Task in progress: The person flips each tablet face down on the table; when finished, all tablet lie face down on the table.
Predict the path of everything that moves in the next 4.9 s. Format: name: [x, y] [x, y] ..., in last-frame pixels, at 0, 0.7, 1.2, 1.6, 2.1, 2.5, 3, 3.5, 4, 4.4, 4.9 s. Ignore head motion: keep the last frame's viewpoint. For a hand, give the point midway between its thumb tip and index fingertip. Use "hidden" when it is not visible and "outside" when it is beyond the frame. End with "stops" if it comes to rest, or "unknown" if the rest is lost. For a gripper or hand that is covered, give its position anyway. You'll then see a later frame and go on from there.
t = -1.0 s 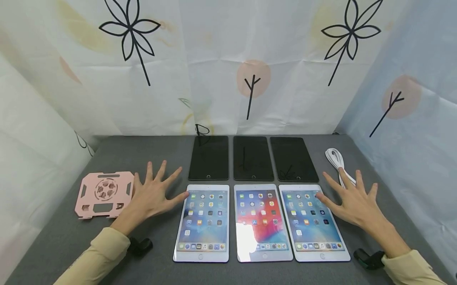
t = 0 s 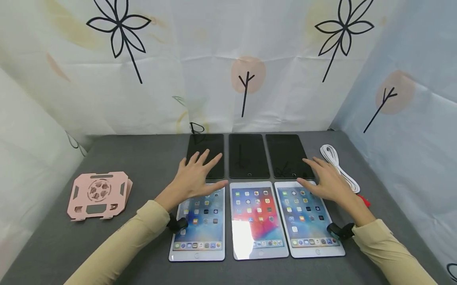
black tablet with gray back: [289, 156] [289, 156] [289, 156] [289, 156] [289, 156] [288, 155] [289, 153] [291, 150] [296, 147] [296, 145] [294, 142]
left hand: [222, 169] [264, 160] [278, 159] [282, 163] [281, 166] [281, 165] [282, 165] [283, 165] [290, 164] stops
right hand: [301, 171] [299, 162] [301, 161] [304, 163] [301, 165] [302, 164] [304, 160] [303, 155] [307, 152] [305, 151] [302, 150]

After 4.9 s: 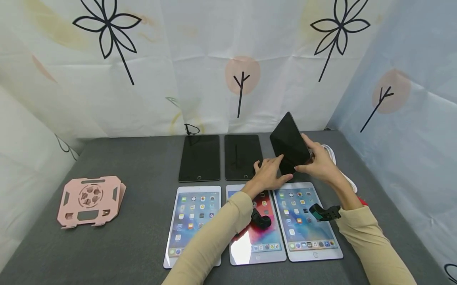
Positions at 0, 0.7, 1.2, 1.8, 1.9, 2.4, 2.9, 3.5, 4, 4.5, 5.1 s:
black tablet with gray back: [291, 143] [283, 143] [278, 144] [273, 144] [273, 144] [270, 145] [269, 148] [277, 153] [284, 155] stops
left hand: [287, 165] [284, 144] [282, 147] [275, 148] [274, 148] [270, 149] [265, 152] [267, 160] [272, 164] stops
right hand: [299, 151] [288, 151] [280, 163] [279, 168] [279, 168] [278, 168] [278, 169] [289, 170] [296, 169] stops

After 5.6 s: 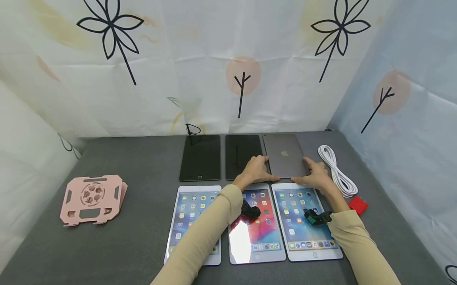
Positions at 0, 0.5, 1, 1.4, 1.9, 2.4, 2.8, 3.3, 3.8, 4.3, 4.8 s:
left hand: [273, 167] [270, 169] [252, 164] [230, 160] [228, 163] [229, 165] [231, 167] [232, 167] [232, 167] [233, 167] [240, 167]
right hand: [298, 169] [277, 167] [262, 164] [259, 164] [259, 167] [258, 168] [258, 168] [258, 168] [255, 165] [254, 164] [262, 161]

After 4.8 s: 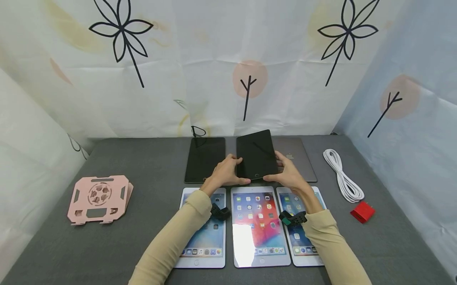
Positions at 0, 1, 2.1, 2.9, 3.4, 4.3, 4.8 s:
black tablet with gray back: [256, 155] [268, 151] [273, 148] [267, 147] [262, 146] [251, 151] [247, 153]
left hand: [245, 170] [259, 170] [266, 168] [260, 153] [262, 148] [244, 154] [236, 159]
right hand: [267, 164] [278, 158] [278, 152] [271, 152] [263, 158] [260, 173] [260, 173]

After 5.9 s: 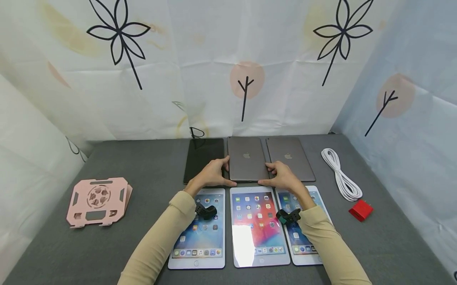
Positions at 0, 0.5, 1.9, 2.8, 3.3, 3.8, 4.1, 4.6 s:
left hand: [232, 170] [232, 171] [234, 174] [213, 167] [190, 168] stops
right hand: [262, 173] [262, 174] [264, 173] [233, 167] [221, 171] [219, 174] stops

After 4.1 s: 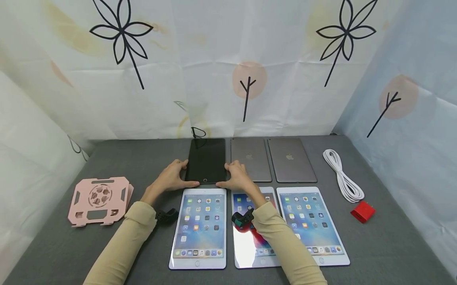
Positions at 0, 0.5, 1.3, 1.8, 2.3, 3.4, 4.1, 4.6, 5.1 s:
black tablet with gray back: [206, 161] [207, 161] [209, 157] [213, 154] [219, 153] [226, 149] [228, 147] [227, 146] [223, 147]
left hand: [190, 171] [191, 171] [194, 171] [201, 172] [208, 171] [219, 170] [223, 170] [222, 164] [217, 144]
right hand: [220, 174] [220, 174] [219, 166] [224, 162] [227, 159] [232, 156] [230, 154] [226, 155] [220, 156]

